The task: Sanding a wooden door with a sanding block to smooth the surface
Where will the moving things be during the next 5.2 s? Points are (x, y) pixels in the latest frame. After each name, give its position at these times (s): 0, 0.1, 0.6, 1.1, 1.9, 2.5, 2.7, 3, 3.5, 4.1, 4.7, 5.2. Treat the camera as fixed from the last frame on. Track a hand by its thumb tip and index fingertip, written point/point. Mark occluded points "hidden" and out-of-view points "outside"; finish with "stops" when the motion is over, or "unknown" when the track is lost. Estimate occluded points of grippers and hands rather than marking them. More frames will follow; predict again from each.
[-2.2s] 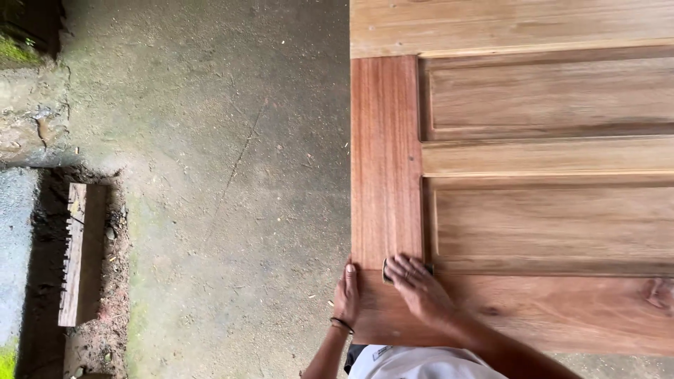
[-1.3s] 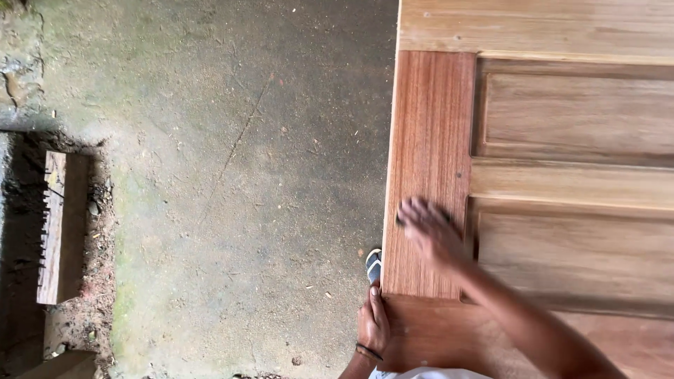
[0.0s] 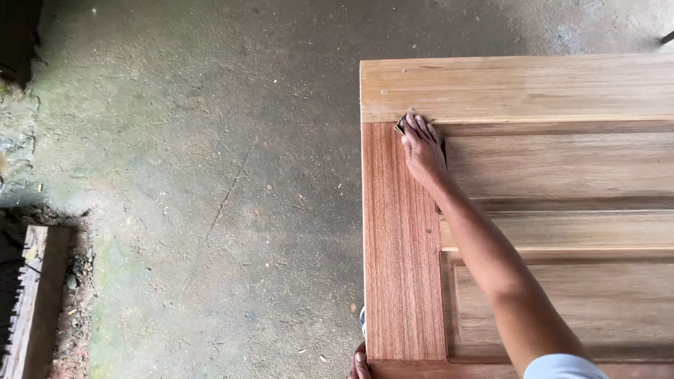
dark sanding block: (414, 127) (412, 177) (421, 224) (388, 235) (394, 127) (410, 336) (396, 198) (390, 169) outside outside outside outside
right hand: (403, 143)/(402, 126) (410, 197)/(403, 172) (419, 238)/(408, 215) (390, 242)/(379, 240) (385, 141)/(380, 122) (410, 346)/(392, 327) (397, 209)/(385, 195) (385, 184)/(376, 165) outside outside outside outside

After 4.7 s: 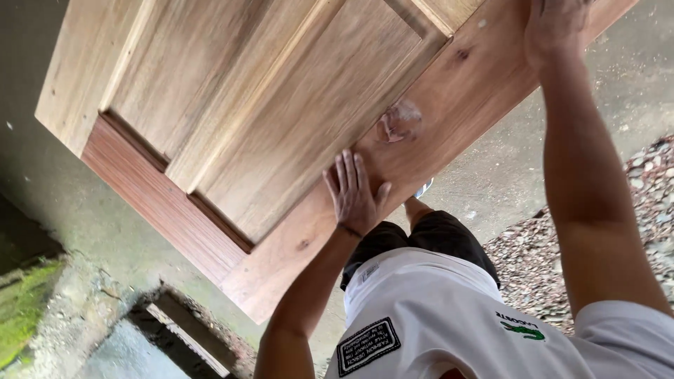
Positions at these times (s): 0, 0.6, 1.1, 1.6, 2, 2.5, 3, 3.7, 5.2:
dark sanding block: (418, 138) outside (501, 49) outside outside outside outside outside hidden
left hand: (390, 184)/(356, 155) (404, 165)/(365, 136) (478, 107)/(444, 65) (576, 9)/outside outside outside outside outside unknown
right hand: outside outside (492, 63)/(484, 32) outside outside outside outside outside unknown

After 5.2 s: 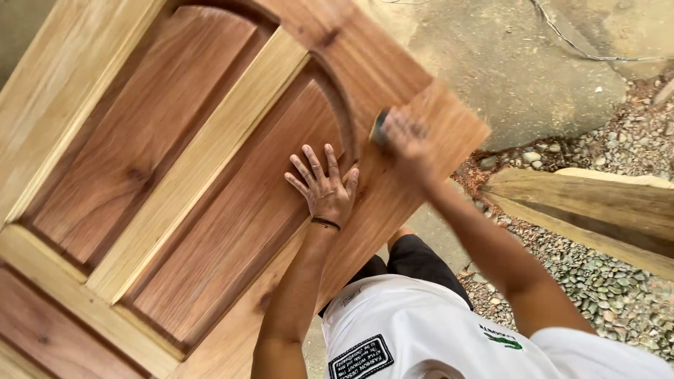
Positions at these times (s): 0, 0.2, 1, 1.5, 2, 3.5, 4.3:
dark sanding block: (392, 130) (396, 164) (355, 102) (406, 134) (347, 40) outside outside
left hand: (355, 172)/(325, 148) (363, 153)/(335, 130) (343, 149)/(330, 128) (349, 117)/(327, 102) (351, 90)/(338, 87) (334, 100)/(311, 96) (244, 91)/(243, 139)
right hand: (403, 130)/(395, 110) (393, 172)/(381, 157) (362, 109)/(345, 102) (413, 137)/(391, 134) (365, 40)/(337, 45) outside outside/(243, 2)

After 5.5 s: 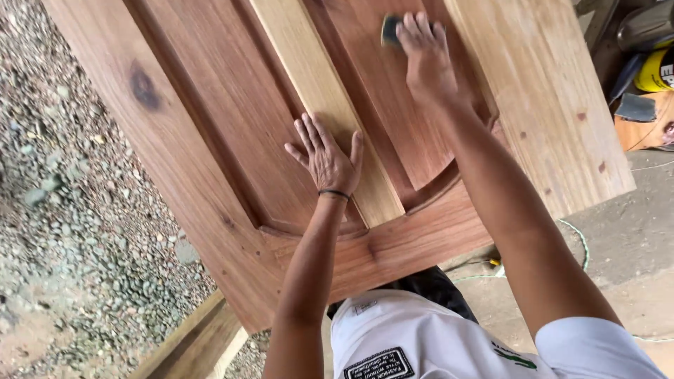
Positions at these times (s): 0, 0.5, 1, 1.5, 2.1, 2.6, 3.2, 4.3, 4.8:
dark sanding block: (406, 32) (400, 140) (397, 180) (380, 159) (375, 153) (371, 147) (396, 183) (373, 143) (380, 161)
left hand: (358, 136)/(313, 117) (345, 136)/(311, 118) (341, 136)/(312, 117) (337, 142)/(312, 119) (324, 143)/(303, 118) (325, 139)/(306, 115) (328, 140)/(309, 118) (326, 138)/(302, 113) (315, 137)/(295, 109)
right hand: (415, 60)/(401, 35) (408, 149)/(387, 133) (402, 190)/(384, 170) (382, 171)/(373, 151) outside (377, 158)/(365, 139) (388, 182)/(391, 181) (362, 137)/(365, 132) outside

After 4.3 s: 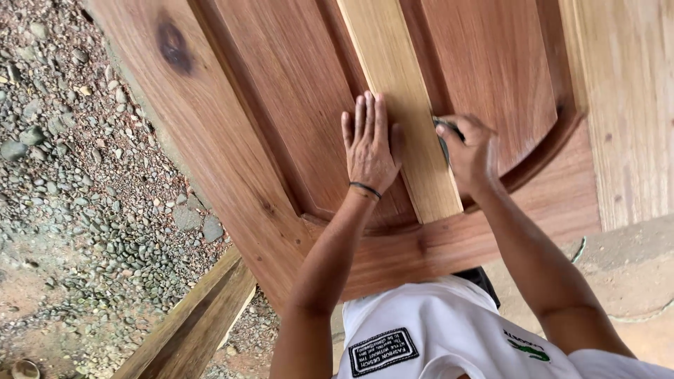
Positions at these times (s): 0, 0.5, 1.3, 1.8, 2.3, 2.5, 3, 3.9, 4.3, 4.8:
dark sanding block: (448, 135) (454, 157) (464, 192) (464, 202) (550, 171) (566, 149) (625, 129) (580, 128) (500, 188) (501, 182)
right hand: (436, 127)/(439, 122) outside (457, 179)/(457, 173) (462, 196)/(459, 188) (549, 152)/(552, 156) (561, 137)/(571, 140) (636, 117)/(631, 117) (580, 139)/(577, 144) (510, 180)/(508, 176) (515, 176)/(519, 155)

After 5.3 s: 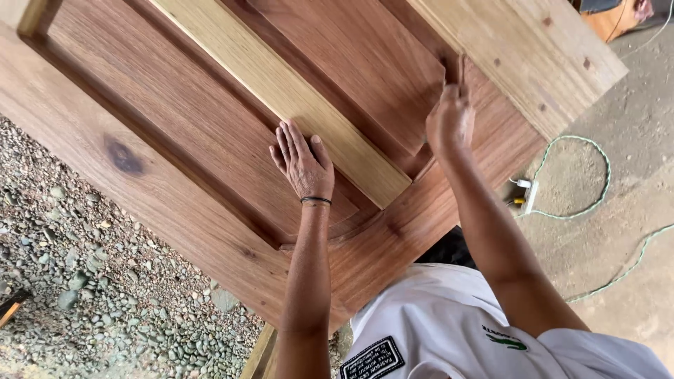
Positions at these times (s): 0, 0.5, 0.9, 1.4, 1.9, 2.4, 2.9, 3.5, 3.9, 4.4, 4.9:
dark sanding block: (442, 105) (443, 88) (444, 65) (444, 55) (406, 12) (459, 68) (441, 173) (526, 122) (536, 65) outside (577, 88)
left hand: (314, 137)/(290, 121) (314, 138)/(289, 123) (313, 140)/(289, 125) (312, 138)/(287, 123) (314, 137)/(286, 120) (314, 138)/(289, 121) (393, 156)/(375, 132) (485, 123)/(464, 99) (472, 124)/(454, 108) (489, 75)/(454, 60) (519, 99)/(488, 82)
right hand: (446, 99)/(445, 98) (450, 76)/(452, 73) (446, 63)/(444, 62) (449, 52)/(442, 62) (406, 18)/(404, 20) (471, 65)/(467, 72) (429, 184)/(434, 158) (512, 141)/(516, 106) (519, 94)/(522, 51) (456, 18)/outside (571, 114)/(554, 78)

